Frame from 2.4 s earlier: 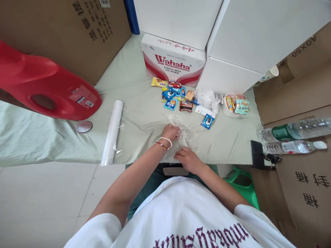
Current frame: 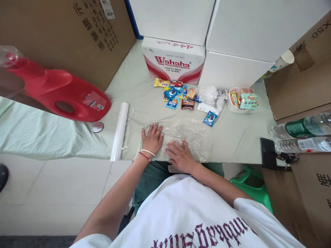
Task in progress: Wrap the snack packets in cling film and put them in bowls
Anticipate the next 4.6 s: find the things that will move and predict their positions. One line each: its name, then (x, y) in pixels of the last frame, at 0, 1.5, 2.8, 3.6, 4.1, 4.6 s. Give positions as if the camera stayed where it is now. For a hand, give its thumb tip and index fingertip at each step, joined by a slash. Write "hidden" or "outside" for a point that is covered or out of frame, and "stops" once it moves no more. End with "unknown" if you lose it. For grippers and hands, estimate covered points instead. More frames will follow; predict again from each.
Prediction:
clear cling film sheet: (186, 140) (180, 139) (177, 141) stops
brown snack packet: (188, 104) (188, 104) (187, 105) (180, 139) (180, 138) hidden
dark blue cookie packet: (210, 118) (210, 118) (210, 118) (210, 118) (208, 120) (174, 141)
left hand: (163, 134)/(163, 127) (156, 127)/(157, 125) (172, 139)/(164, 126) stops
right hand: (170, 159)/(165, 151) (170, 166)/(162, 160) (190, 110)/(189, 100) (183, 143)/(179, 133) (214, 121)/(206, 117) (179, 144)/(172, 135)

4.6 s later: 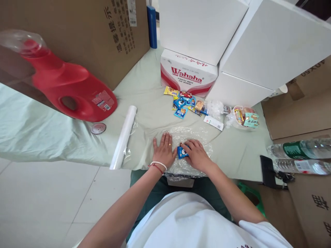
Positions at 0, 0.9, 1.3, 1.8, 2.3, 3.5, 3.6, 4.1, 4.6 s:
clear cling film sheet: (184, 152) (184, 152) (184, 152) (184, 152) (187, 153) (185, 144) (185, 145) (183, 152) (197, 150)
dark blue cookie packet: (183, 152) (183, 151) (184, 149) (185, 151) (188, 151) (188, 151) (188, 151) (185, 151) (190, 148)
left hand: (177, 148)/(172, 135) (176, 148)/(173, 135) (177, 147)/(173, 136) (175, 146)/(172, 136) (160, 164)/(173, 157) (170, 147)/(161, 136) (170, 146)/(160, 136) (166, 147)/(166, 147) (189, 156)/(193, 151)
right hand: (187, 156)/(181, 145) (186, 156)/(181, 145) (185, 154)/(185, 143) (186, 158)/(183, 143) (203, 176)/(198, 169) (186, 136)/(184, 131) (186, 135)/(183, 135) (189, 159)/(179, 159) (194, 163)/(187, 159)

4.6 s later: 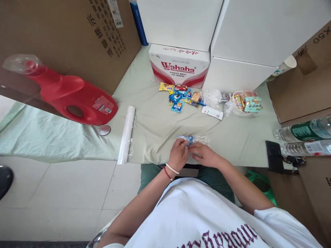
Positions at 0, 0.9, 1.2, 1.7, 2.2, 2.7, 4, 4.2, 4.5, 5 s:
clear cling film sheet: (194, 141) (178, 141) (179, 141) (234, 90) (223, 89) stops
brown snack packet: hidden hidden hidden (234, 90) (223, 89) stops
dark blue cookie packet: (188, 140) (178, 141) (179, 141) hidden hidden hidden hidden hidden hidden hidden
clear cling film sheet: (229, 107) (229, 107) (229, 107) (229, 107) (229, 107) (225, 115) (192, 137) (190, 139) (185, 134) (188, 144)
left hand: (186, 147)/(190, 142) (175, 156)/(179, 149) (165, 148)/(167, 145) (169, 147)/(170, 143) (168, 148)/(170, 144) (168, 148)/(170, 145) (181, 136)/(179, 139) (179, 138)/(177, 141) (174, 138)/(171, 141) (171, 132)/(167, 136)
right hand: (192, 153)/(185, 150) (177, 141)/(180, 138) (182, 142)/(180, 140) (239, 93)/(236, 92) (231, 91)/(233, 90) (226, 115)/(225, 114) (203, 138)/(202, 137) (195, 143)/(198, 140) (193, 141)/(193, 141) (206, 133)/(207, 137)

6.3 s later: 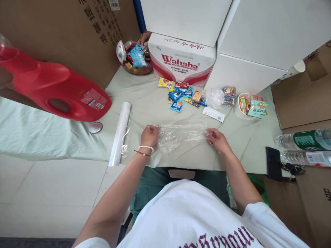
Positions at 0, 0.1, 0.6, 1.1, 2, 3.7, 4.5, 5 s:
clear cling film sheet: (182, 138) (184, 138) (185, 140) (185, 143) (192, 139) (183, 144) stops
left hand: (159, 126)/(156, 130) (158, 128)/(152, 127) (171, 137)/(167, 125) (175, 144)/(168, 127) (171, 163)/(164, 160) (176, 136)/(172, 123) stops
right hand: (207, 134)/(208, 131) (210, 134)/(211, 131) (198, 166)/(192, 162) (181, 142)/(178, 134) (177, 140)/(174, 130) (181, 90)/(188, 86) (192, 95)/(188, 91) (187, 100)/(185, 96)

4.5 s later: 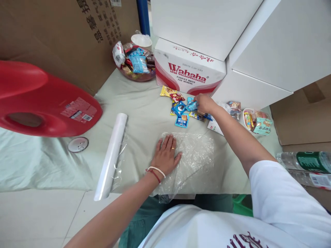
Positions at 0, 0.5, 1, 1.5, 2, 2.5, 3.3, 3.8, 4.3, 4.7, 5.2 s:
clear cling film sheet: (187, 163) (187, 163) (187, 163) (187, 163) (187, 163) (187, 163) (187, 163) (185, 153) (183, 149) stops
light blue snack packet: (192, 104) (191, 104) (191, 98) (187, 97) (223, 141) (199, 148) (184, 156) (187, 155) stops
left hand: (180, 152)/(176, 139) (180, 152)/(176, 139) (180, 152)/(176, 139) (180, 152)/(176, 139) (180, 152)/(176, 138) (178, 151)/(176, 136) (175, 149)/(176, 137) (158, 163)/(170, 154) (163, 146)/(163, 145) (165, 159)/(169, 153) (187, 161)/(192, 153)
right hand: (198, 107)/(193, 102) (192, 112)/(189, 108) (187, 100)/(188, 99) (187, 100)/(189, 89) (225, 145)/(223, 134) (202, 152)/(195, 141) (187, 158)/(178, 149) (199, 175)/(195, 156) (196, 154)/(193, 154) (194, 139)/(191, 131) (190, 142)/(188, 142)

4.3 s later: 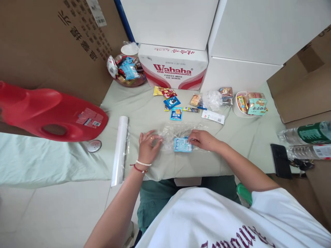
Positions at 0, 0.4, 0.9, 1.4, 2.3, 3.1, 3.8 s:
clear cling film sheet: (181, 140) (182, 138) (182, 140) (182, 142) (182, 145) (187, 144) (176, 139)
light blue snack packet: (183, 144) (183, 144) (184, 143) (181, 141) (182, 144) (183, 142) (176, 139)
left hand: (161, 139)/(161, 139) (161, 148)/(164, 143) (184, 149)/(188, 142) (182, 150)/(183, 153) (166, 144)/(160, 138) (181, 154)/(188, 146) (168, 162)/(174, 156)
right hand: (190, 142)/(189, 143) (188, 129)/(185, 122) (184, 132)/(183, 133) (184, 149)/(178, 149) (184, 149)/(176, 145) (198, 145)/(196, 140) (167, 145)/(171, 141)

